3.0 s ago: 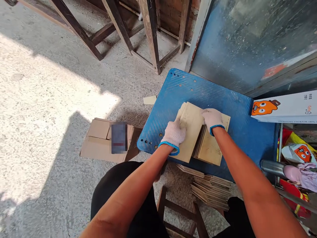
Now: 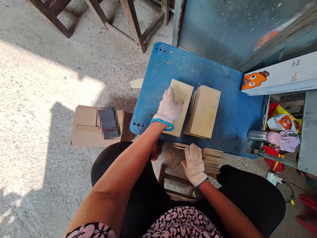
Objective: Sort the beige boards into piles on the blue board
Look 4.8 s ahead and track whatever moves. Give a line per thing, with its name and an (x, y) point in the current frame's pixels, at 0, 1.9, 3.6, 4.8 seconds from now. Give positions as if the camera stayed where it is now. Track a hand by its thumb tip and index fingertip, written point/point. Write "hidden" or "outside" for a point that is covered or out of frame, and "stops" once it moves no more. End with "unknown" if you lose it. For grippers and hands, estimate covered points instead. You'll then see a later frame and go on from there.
large beige board: hidden (182, 109) (175, 107) (175, 106)
left hand: (181, 101)/(174, 91) (176, 99)/(179, 100) (171, 104)/(166, 101) (188, 101)/(182, 89)
right hand: (184, 161)/(186, 148) (193, 95)/(193, 95) unknown

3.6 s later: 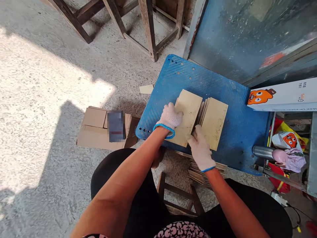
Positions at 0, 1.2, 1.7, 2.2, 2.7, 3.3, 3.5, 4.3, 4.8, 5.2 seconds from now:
medium beige board with heavy dark speckles: hidden (187, 161) (195, 169) (235, 132) (230, 126) (222, 122) (219, 122) (224, 120) stops
left hand: (181, 113)/(176, 110) (198, 112)/(193, 100) (212, 123)/(213, 118) (216, 127)/(216, 132) (215, 123)/(215, 120) (215, 125)/(208, 118) (214, 123)/(208, 118) (219, 121)/(215, 109) (218, 123)/(215, 112) (219, 124)/(217, 118)

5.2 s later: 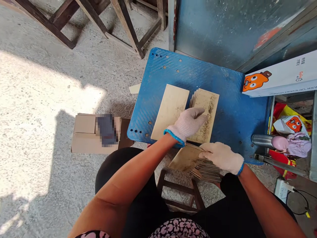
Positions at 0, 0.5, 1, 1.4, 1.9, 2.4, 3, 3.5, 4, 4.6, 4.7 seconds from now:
medium beige board with dark stains: (187, 157) (221, 135) (220, 118) (214, 123) (205, 119) (207, 114) (205, 116) (204, 117) (204, 115) stops
left hand: (206, 117)/(205, 111) (213, 126)/(215, 130) (208, 110)/(211, 116) (213, 125)/(205, 119) (206, 117)/(197, 113) (205, 118)/(202, 104) (206, 130)/(194, 116) (203, 131)/(192, 118) (205, 132)/(192, 115) (215, 132)/(204, 110) (219, 136)/(212, 114)
right hand: (201, 153)/(200, 156) (246, 126)/(245, 127) (226, 116)/(224, 108) (217, 117)/(216, 114) (210, 111)/(208, 112) (216, 110)/(218, 110) (210, 112)/(218, 103) (209, 113)/(219, 105) (210, 113)/(220, 105) (239, 128)/(240, 123) (238, 142)/(234, 138)

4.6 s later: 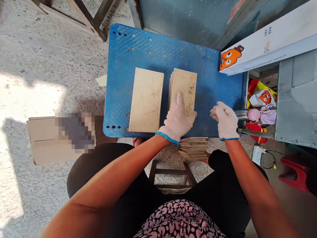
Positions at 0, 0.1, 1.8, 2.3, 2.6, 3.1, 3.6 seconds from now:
small speckled beige board: hidden hidden hidden (194, 162) (195, 164) (206, 160) (216, 133)
left hand: (193, 113)/(181, 92) (198, 116)/(188, 95) unknown
right hand: (217, 106)/(217, 102) (216, 120)/(214, 117) unknown

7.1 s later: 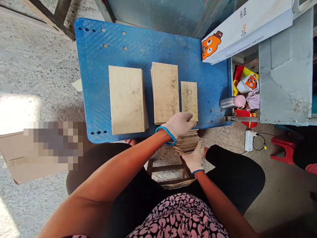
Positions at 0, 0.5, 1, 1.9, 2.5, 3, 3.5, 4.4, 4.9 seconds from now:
small plain beige board: hidden (207, 155) (206, 131) (193, 101) (188, 97) stops
small beige board with dark stains: hidden hidden hidden hidden hidden hidden hidden (192, 150) (214, 148)
left hand: (194, 123)/(191, 124) (194, 161)/(194, 154) (200, 135)/(197, 139) (189, 137)/(186, 135) (182, 143)/(178, 138) (182, 138)/(179, 135) (183, 142)/(180, 139) (185, 153)/(183, 149) (201, 154)/(199, 153)
right hand: (181, 151)/(202, 140) (202, 157)/(226, 141) (206, 137)/(231, 124) (183, 107)/(204, 97) (179, 104)/(198, 95) (196, 111)/(210, 105) (181, 153)/(200, 141) (185, 150)/(203, 139) (206, 149)/(231, 133)

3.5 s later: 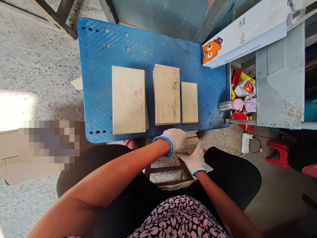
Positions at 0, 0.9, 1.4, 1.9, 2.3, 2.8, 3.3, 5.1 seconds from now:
small beige board with dark stains: hidden (192, 151) (214, 149) (202, 123) (201, 106) (193, 98) (189, 100) (190, 102)
left hand: (184, 143)/(181, 140) (184, 154)/(182, 150) (200, 155)/(199, 154) (196, 127)/(190, 134) (193, 114)/(191, 120) (185, 147)/(182, 143) (183, 146)/(179, 141) (183, 147)/(183, 143)
right hand: (181, 154)/(199, 142) (184, 152)/(202, 140) (206, 150)/(230, 135) unknown

